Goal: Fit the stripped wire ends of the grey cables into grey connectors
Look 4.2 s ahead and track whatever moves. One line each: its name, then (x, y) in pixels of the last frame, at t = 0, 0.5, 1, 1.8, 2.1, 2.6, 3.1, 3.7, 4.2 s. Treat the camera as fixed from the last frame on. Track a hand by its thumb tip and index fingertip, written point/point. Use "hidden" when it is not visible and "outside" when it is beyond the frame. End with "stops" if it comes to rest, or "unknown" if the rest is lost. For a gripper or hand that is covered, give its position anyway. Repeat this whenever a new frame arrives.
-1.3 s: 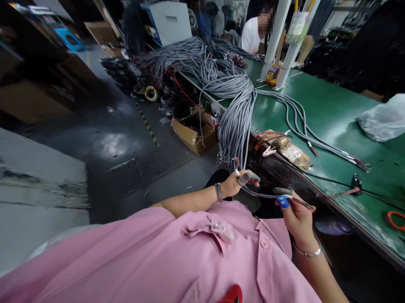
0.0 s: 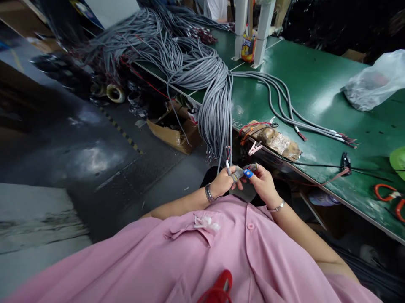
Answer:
grey cable with stripped wire ends: (233, 175) (236, 177) (233, 173) (233, 173) (234, 174) (231, 169) (236, 160) (237, 160) (235, 165)
left hand: (244, 171)/(243, 177) (251, 180)/(245, 184) (246, 170)/(244, 175) (247, 170)/(243, 176) (248, 174)/(244, 180) (244, 168)/(243, 172) (246, 161)/(246, 163) (246, 162)/(245, 163) (247, 163)/(246, 168)
right hand: (247, 172)/(247, 171) (248, 172)/(249, 174) (252, 171)/(253, 172) (247, 167)/(249, 170) (252, 165)/(253, 167) (267, 153)/(256, 158) (262, 143)/(253, 149) (265, 142)/(255, 150) (261, 145)/(254, 149)

